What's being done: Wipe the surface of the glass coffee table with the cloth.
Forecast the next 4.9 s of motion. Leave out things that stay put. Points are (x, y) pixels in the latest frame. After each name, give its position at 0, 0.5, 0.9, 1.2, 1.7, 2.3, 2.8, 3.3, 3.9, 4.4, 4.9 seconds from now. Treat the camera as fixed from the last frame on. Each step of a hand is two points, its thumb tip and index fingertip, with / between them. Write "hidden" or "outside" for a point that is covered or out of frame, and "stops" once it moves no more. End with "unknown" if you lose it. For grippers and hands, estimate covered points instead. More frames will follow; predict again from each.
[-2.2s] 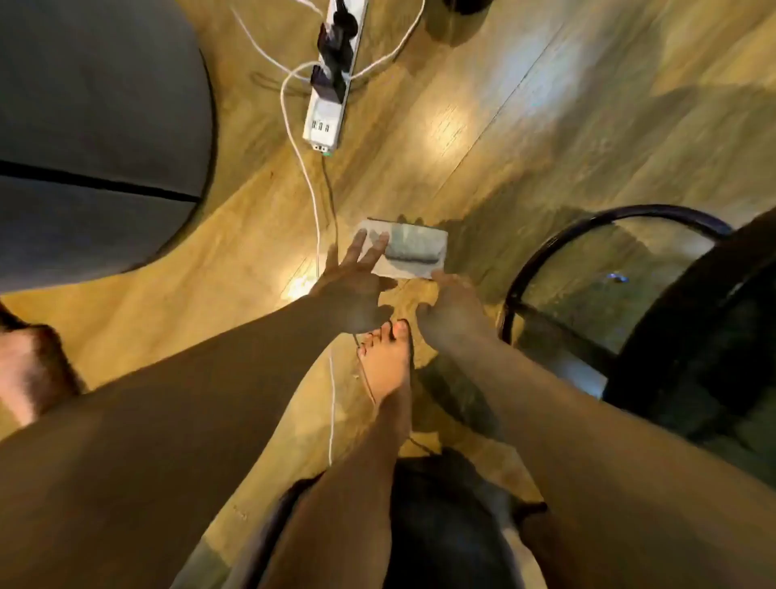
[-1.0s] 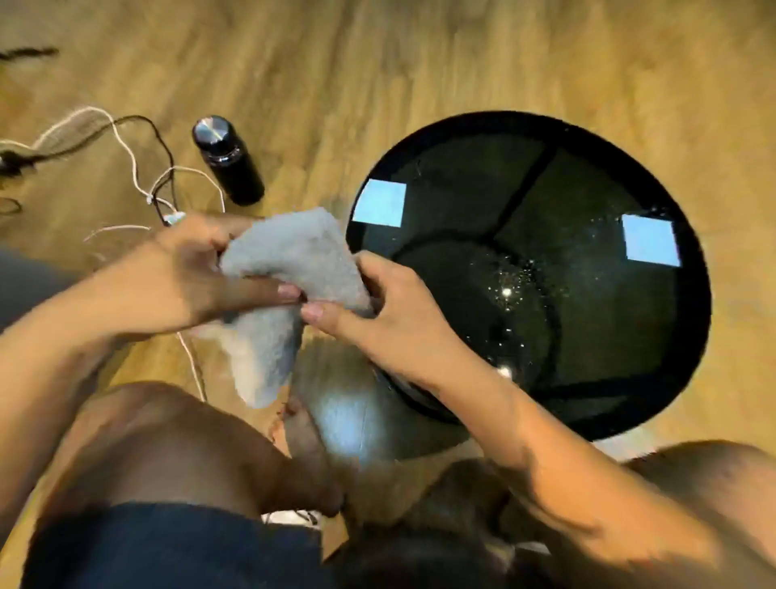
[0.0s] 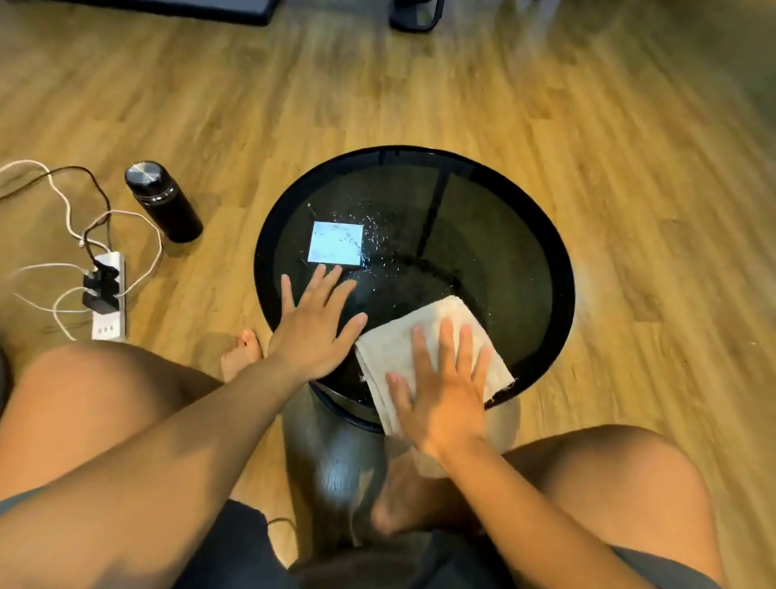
light gray cloth: (430, 361) (510, 302) (453, 308) (392, 352) (469, 317) (533, 284) (472, 309) (347, 317) (441, 282) (542, 280) (337, 354)
left hand: (363, 311)/(351, 280) (353, 301)/(336, 268) (350, 296)/(337, 264) (340, 294)/(328, 262) (343, 293)/(332, 264) (342, 293)/(331, 264) (325, 284)/(313, 252) stops
right hand: (393, 373)/(416, 330) (504, 288)/(520, 265) (404, 339)/(423, 318) (393, 372)/(390, 351) (439, 335)/(455, 321) (519, 286)/(532, 278) (481, 313)/(483, 296) (333, 339)/(342, 322) (424, 301)/(437, 293) (540, 273)/(549, 268) (344, 376)/(349, 347)

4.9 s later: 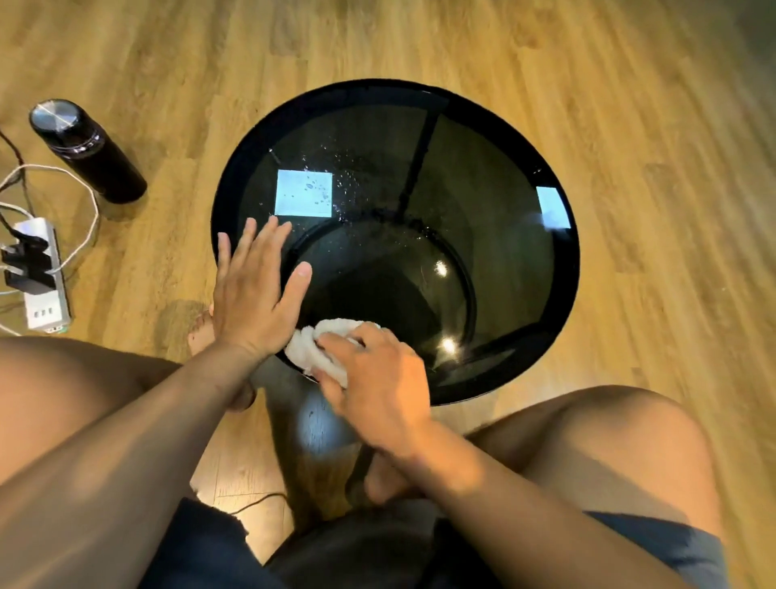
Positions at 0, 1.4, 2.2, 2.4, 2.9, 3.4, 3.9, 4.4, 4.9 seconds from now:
light gray cloth: (325, 346) (407, 349) (478, 305) (478, 300) (478, 146) (487, 215) (488, 186) (503, 142) (396, 351)
right hand: (336, 371)/(337, 335) (403, 356)/(405, 331) (484, 282)/(500, 248) (458, 308)/(483, 264) (443, 154)/(456, 129) (482, 258)/(476, 232) (488, 215)/(476, 178) (506, 170)/(514, 157) (368, 395)/(374, 355)

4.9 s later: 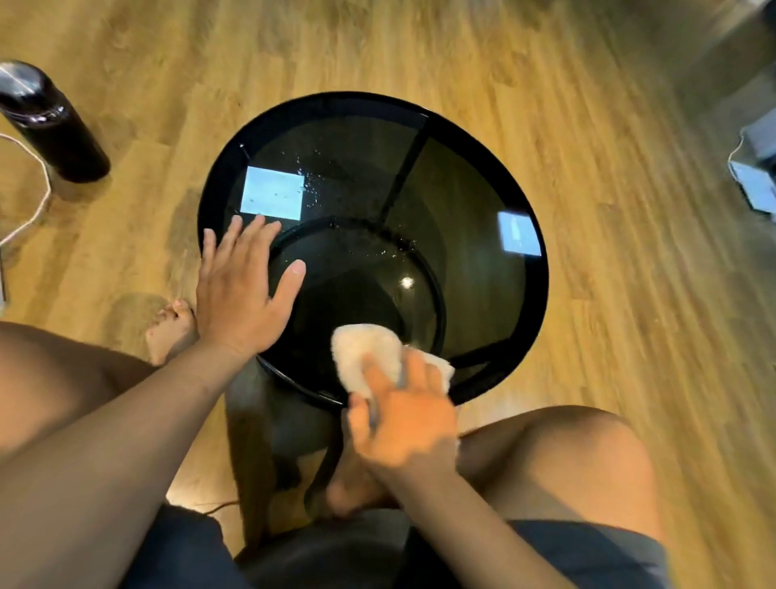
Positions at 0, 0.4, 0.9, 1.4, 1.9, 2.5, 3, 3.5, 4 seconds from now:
light gray cloth: (382, 358) (448, 300) (278, 289) (481, 251) (407, 304) (255, 227) (244, 241) (315, 199) (290, 180)
left hand: (296, 260)/(273, 225) (292, 258)/(271, 226) (275, 245)/(257, 205) (282, 249)/(263, 215) (276, 248)/(248, 207) (203, 219)/(184, 197) (197, 206)/(188, 186) (255, 220)/(231, 191) (258, 225)/(231, 191)
right hand: (353, 400)/(360, 361) (459, 323)/(453, 297) (272, 323)/(278, 297) (475, 263)/(486, 261) (428, 331)/(425, 312) (249, 222)/(250, 221) (232, 265)/(239, 257) (306, 191)/(312, 187) (290, 188)/(295, 185)

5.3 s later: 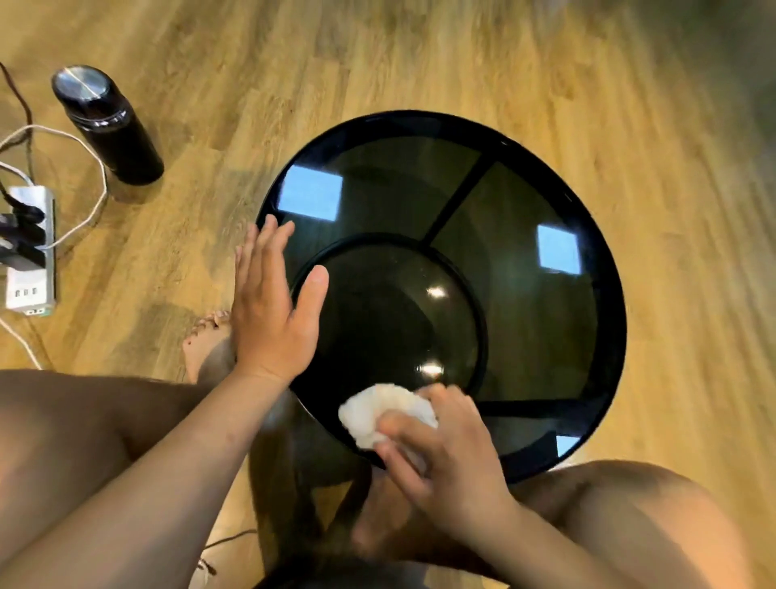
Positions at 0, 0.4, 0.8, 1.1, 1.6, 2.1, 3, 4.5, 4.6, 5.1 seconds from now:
light gray cloth: (386, 415) (578, 239) (283, 150) (356, 185) (457, 294) (596, 325) (544, 310) (442, 485) (482, 436) (502, 383)
left hand: (315, 266)/(290, 224) (307, 265)/(285, 225) (310, 267)/(278, 224) (312, 268)/(272, 227) (313, 259)/(283, 225) (309, 259)/(278, 219) (306, 256)/(278, 221) (444, 529)/(414, 429) (467, 448)/(447, 385) (303, 264)/(269, 227)
right hand: (395, 446)/(393, 426) (570, 225)/(574, 227) (279, 155)/(285, 153) (361, 194)/(358, 187) (428, 323)/(437, 311) (585, 341)/(589, 323) (510, 334)/(513, 323) (490, 438)/(487, 418) (548, 405)/(551, 381) (442, 413)/(462, 351)

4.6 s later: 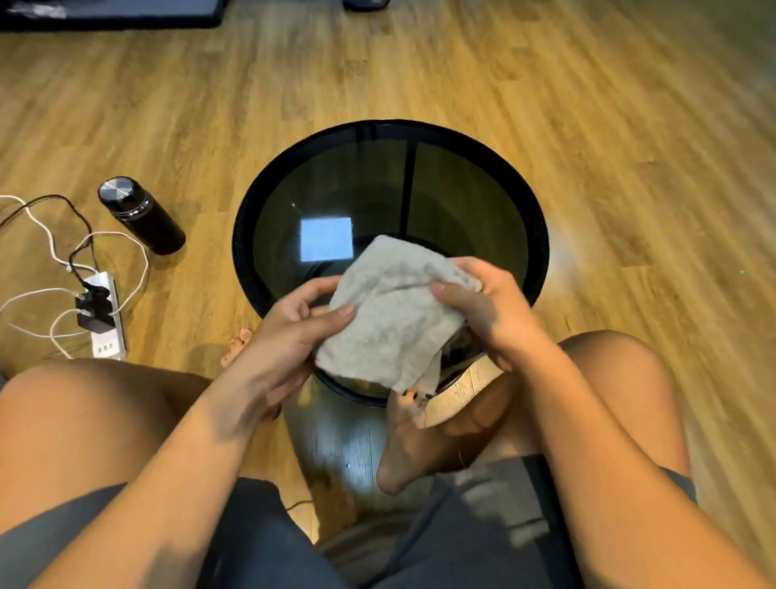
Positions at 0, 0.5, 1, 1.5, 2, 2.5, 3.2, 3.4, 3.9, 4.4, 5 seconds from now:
light gray cloth: (394, 313) (432, 293) (384, 258) (336, 264) (487, 226) (319, 264) (327, 306) (478, 234) (309, 261) (447, 236) (264, 196)
left hand: (369, 312)/(364, 287) (262, 243)/(239, 229) (246, 238)/(222, 231) (235, 237)/(230, 238) (232, 239)/(224, 237) (233, 220)/(232, 217) (303, 237)/(293, 202) (330, 260)/(313, 221) (267, 218)/(245, 196) (246, 231)/(230, 215) (247, 231)/(229, 216)
right hand: (439, 282)/(440, 265) (388, 325)/(400, 281) (349, 289)/(366, 238) (320, 287)/(327, 266) (482, 236)/(482, 227) (336, 284)/(316, 265) (357, 321)/(345, 302) (481, 252)/(477, 239) (311, 294)/(301, 277) (457, 247)/(449, 238) (278, 204)/(263, 187)

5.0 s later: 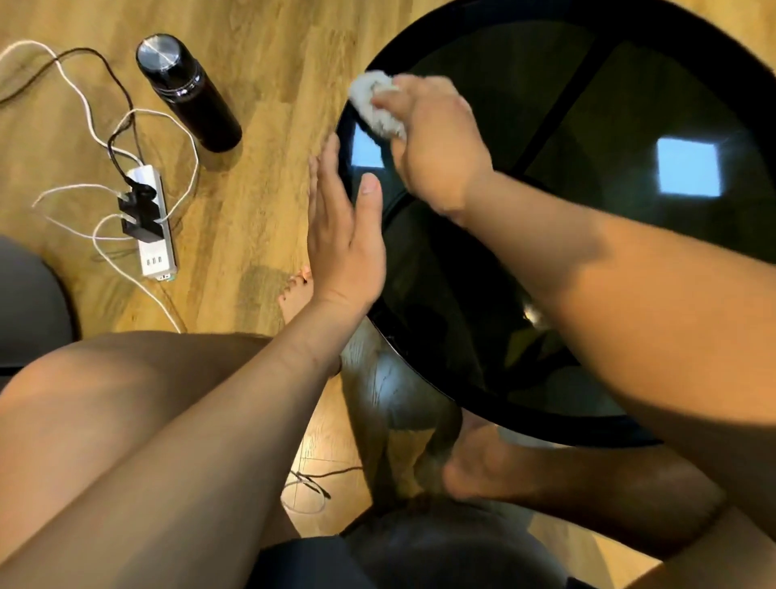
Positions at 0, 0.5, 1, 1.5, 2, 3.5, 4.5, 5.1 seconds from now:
light gray cloth: (378, 104) (366, 85) (564, 310) (416, 22) (660, 2) (645, 517) (660, 468) (552, 533)
left hand: (364, 175)/(330, 138) (360, 170)/(330, 136) (452, 222)/(431, 160) (458, 222)/(438, 158) (453, 227)/(433, 164) (437, 215)/(411, 173) (492, 252)/(485, 241) (522, 458)/(508, 454)
right hand: (399, 123)/(377, 88) (383, 117)/(362, 88) (621, 315)/(584, 273) (437, 49)/(421, 34) (657, 21)/(642, 25) (612, 444)/(618, 462) (677, 428)/(612, 375) (572, 468)/(538, 449)

